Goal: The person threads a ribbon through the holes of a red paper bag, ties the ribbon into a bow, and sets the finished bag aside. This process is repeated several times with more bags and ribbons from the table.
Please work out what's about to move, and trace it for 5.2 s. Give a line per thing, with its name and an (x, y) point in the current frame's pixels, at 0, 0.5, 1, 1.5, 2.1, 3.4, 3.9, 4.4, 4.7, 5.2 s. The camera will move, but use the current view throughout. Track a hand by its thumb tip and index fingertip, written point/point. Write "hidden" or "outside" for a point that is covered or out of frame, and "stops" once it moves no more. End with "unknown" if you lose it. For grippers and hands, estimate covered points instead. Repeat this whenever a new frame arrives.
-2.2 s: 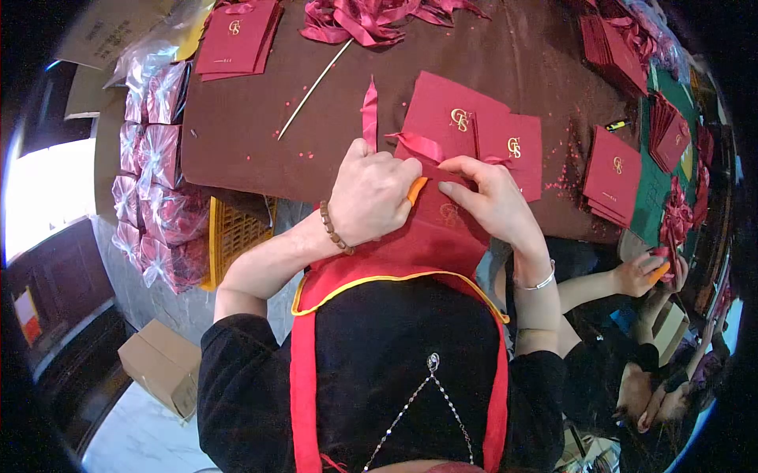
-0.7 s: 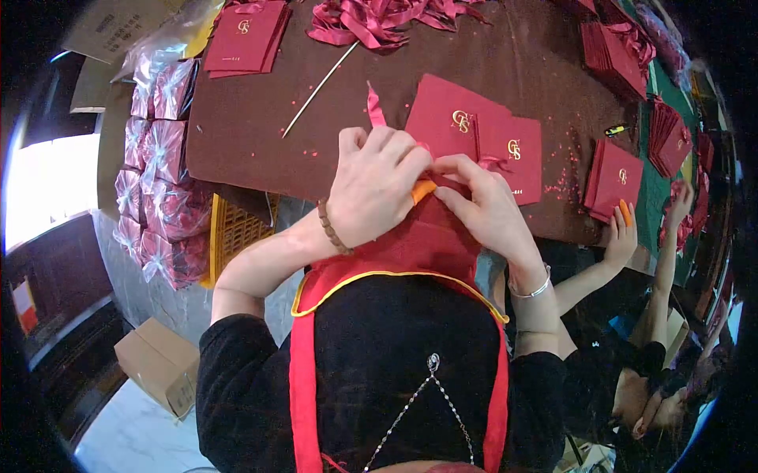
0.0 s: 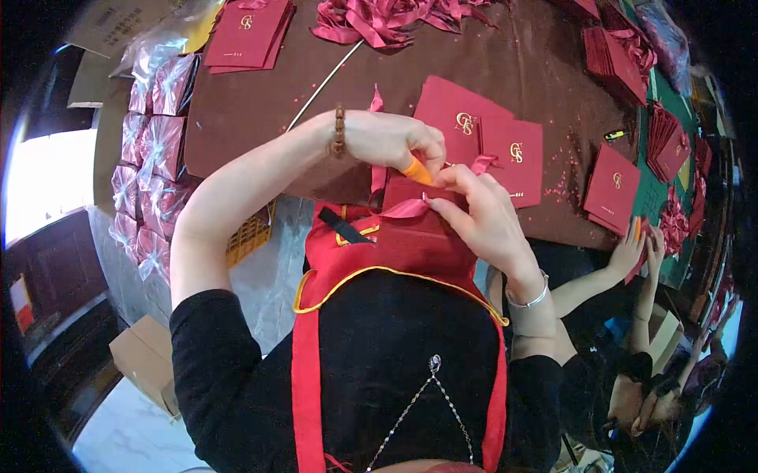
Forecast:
red paper bag with gold logo: (426, 225) (426, 221) (428, 220) (430, 214) (426, 216) (431, 229) (430, 233) (431, 233) (432, 241) (435, 242)
pink satin ribbon: (400, 209) (400, 195) (401, 187) (398, 174) (415, 144) (410, 153) stops
left hand: (421, 187)/(425, 183) (430, 139)/(427, 130) (404, 168)/(411, 160) (368, 104)/(344, 102) (421, 180)/(421, 168) (439, 199)/(441, 195) (449, 199)/(463, 169) (437, 197)/(445, 176) (442, 213)/(446, 197) (440, 215)/(448, 201)
right hand: (435, 201)/(441, 182) (437, 199)/(440, 178) (474, 214)/(480, 192) (473, 212)/(478, 197) (461, 201)/(466, 187) (464, 206)/(457, 190) stops

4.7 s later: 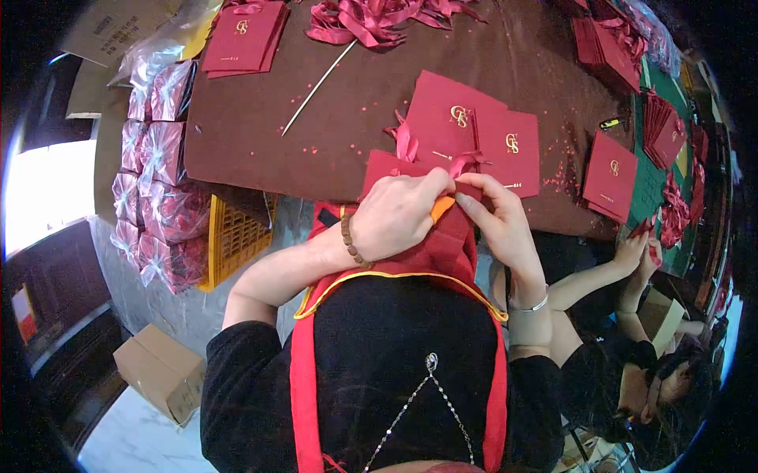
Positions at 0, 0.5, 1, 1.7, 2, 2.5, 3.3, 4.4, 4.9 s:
red paper bag with gold logo: (431, 232) (435, 232) (428, 229) (413, 217) (413, 215) (412, 215) (423, 188) (225, 41) (231, 41)
pink satin ribbon: (405, 144) (407, 142) (465, 169) (407, 234) (407, 231) (411, 224) (454, 150) outside (240, 6)
left hand: (440, 203)/(443, 187) (438, 206)/(445, 190) (437, 191)/(436, 181) (444, 184)/(438, 183) (447, 168)/(443, 171) (452, 137)/(448, 145) (373, 92)/(379, 68) (260, 39)/(261, 14) (364, 50)/(375, 33)
right hand: (460, 202)/(456, 182) (461, 200)/(457, 178) (452, 208)/(457, 189) (453, 207)/(454, 194) (453, 208)/(455, 194) (452, 206)/(458, 182) (473, 188)/(484, 159) (521, 166)/(522, 153) (523, 162)/(536, 149)

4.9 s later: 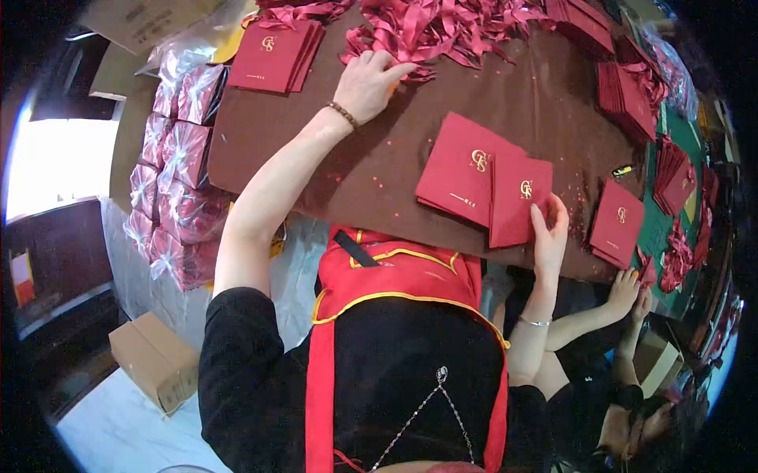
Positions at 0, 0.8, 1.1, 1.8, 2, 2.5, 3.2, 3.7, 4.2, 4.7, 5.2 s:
red paper bag with gold logo: (520, 200) (476, 190) (469, 196) (435, 233) (433, 237) (441, 244) (444, 251) (441, 253) stops
pink satin ribbon: hidden (377, 99) (376, 96) (379, 143) (377, 144) (379, 147) (377, 148) (375, 147) (376, 147) (378, 149) (379, 152)
stack of flat red paper bags: (518, 203) (474, 193) (473, 167) stops
left hand: (396, 84)/(408, 68) (388, 166)/(388, 155) (389, 161)/(390, 154) (419, 211)/(428, 204) (420, 210)/(427, 209) (418, 220)/(425, 211) (427, 223)/(431, 216) (429, 222)/(424, 218) stops
right hand: (535, 207)/(549, 195) (495, 183)/(516, 156) (471, 192)/(491, 154) (452, 226)/(461, 197) (454, 232)/(460, 204) (459, 222)/(460, 213) (451, 227)/(448, 212) (448, 230)/(446, 215) stops

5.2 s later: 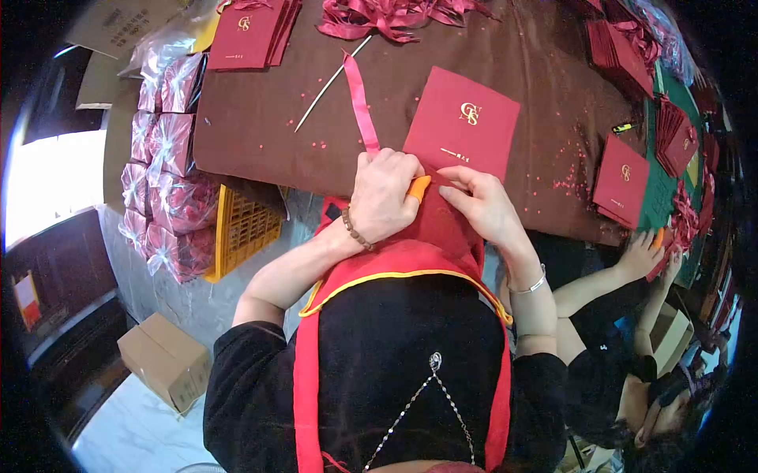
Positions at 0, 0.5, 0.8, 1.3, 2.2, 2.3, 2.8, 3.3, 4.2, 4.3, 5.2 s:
red paper bag with gold logo: (438, 219) (448, 219) (439, 219) (439, 222) (440, 226) (439, 228) (437, 231) (423, 232) (416, 237) (417, 236) (419, 229)
pink satin ribbon: (361, 110) (363, 111) (356, 114) (355, 115) (356, 119) (356, 119) (358, 122) (393, 196) (378, 190) (378, 189) (386, 190)
left hand: (421, 181)/(417, 177) (420, 185)/(422, 178) (419, 183)/(423, 174) (421, 186)/(422, 181) (419, 193)/(425, 186) (420, 192)/(425, 185) (426, 199)/(434, 193) (439, 188)/(444, 186) (420, 203)/(423, 201) (418, 205)/(419, 202) (439, 186)/(432, 185)
right hand: (443, 191)/(440, 175) (452, 187)/(444, 172) (446, 187)/(436, 171) (447, 191)/(437, 177) (445, 196)/(439, 178) (445, 198)/(440, 180) (447, 200)/(445, 180) (440, 213)/(450, 199) (429, 216)/(439, 205) (428, 215)/(441, 205) (437, 211)/(440, 199)

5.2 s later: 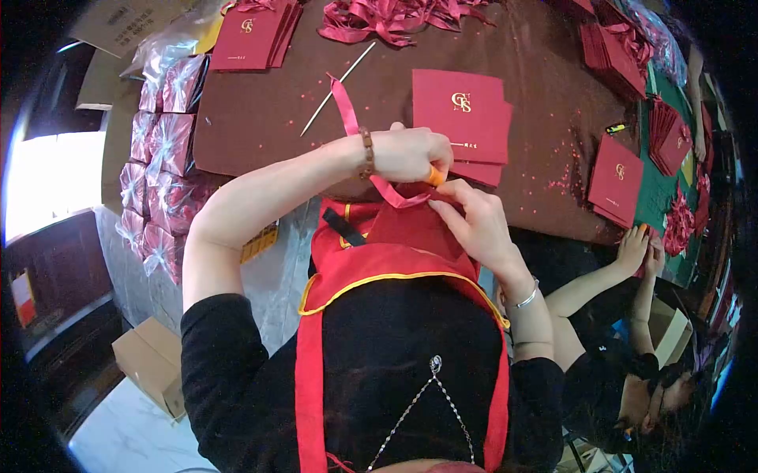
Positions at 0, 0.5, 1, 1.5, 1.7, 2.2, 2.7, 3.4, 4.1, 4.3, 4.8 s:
red paper bag with gold logo: (417, 225) (422, 224) (426, 217) (435, 214) (447, 225) (446, 226) stops
pink satin ribbon: (384, 187) (418, 196) (396, 167) (401, 177) (447, 157) (386, 178) (379, 182) (379, 186) (379, 185) (379, 186) (441, 158)
left hand: (436, 183)/(429, 183) (431, 173)/(435, 166) (384, 116)/(369, 112) (404, 126)/(402, 114) (447, 201)/(457, 192) (443, 204)/(451, 193) (438, 205)/(449, 195) (441, 210)/(451, 198) (441, 211)/(445, 206) (441, 208)/(445, 203) (447, 204)/(449, 194)
right hand: (434, 207)/(437, 195) (442, 204)/(450, 186) (472, 219)/(471, 211) (475, 203)/(474, 191) (470, 209)/(472, 191) (466, 208)/(463, 191) (463, 204)/(463, 187) (465, 206)/(462, 191) (464, 207)/(458, 191) (464, 209)/(457, 192) (464, 213)/(464, 197)

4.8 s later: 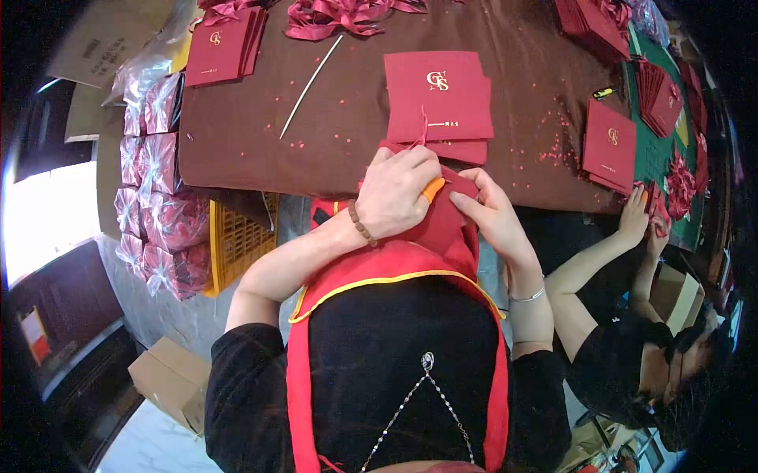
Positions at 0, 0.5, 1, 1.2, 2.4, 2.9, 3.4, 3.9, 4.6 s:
red paper bag with gold logo: (438, 215) (441, 219) (443, 220) (444, 222) (402, 213) (404, 216) (398, 214) (423, 178) (435, 182)
pink satin ribbon: (419, 141) (426, 144) (425, 146) (366, 188) (394, 222) (398, 217) (402, 207) (492, 132) (441, 114)
left hand: (432, 188)/(433, 177) (431, 191)/(434, 183) (433, 194)/(434, 185) (437, 201)/(441, 191) (429, 180)/(428, 180) (433, 172)/(426, 167) (437, 93)/(432, 98) (415, 142)/(428, 111) (423, 161)/(412, 144)
right hand: (452, 195)/(450, 179) (453, 200)/(452, 188) (456, 202)/(452, 190) (458, 204)/(454, 192) (439, 205)/(443, 187) (442, 208)/(445, 191) (428, 221)/(438, 191) (468, 192)/(495, 156) (461, 156)/(469, 152)

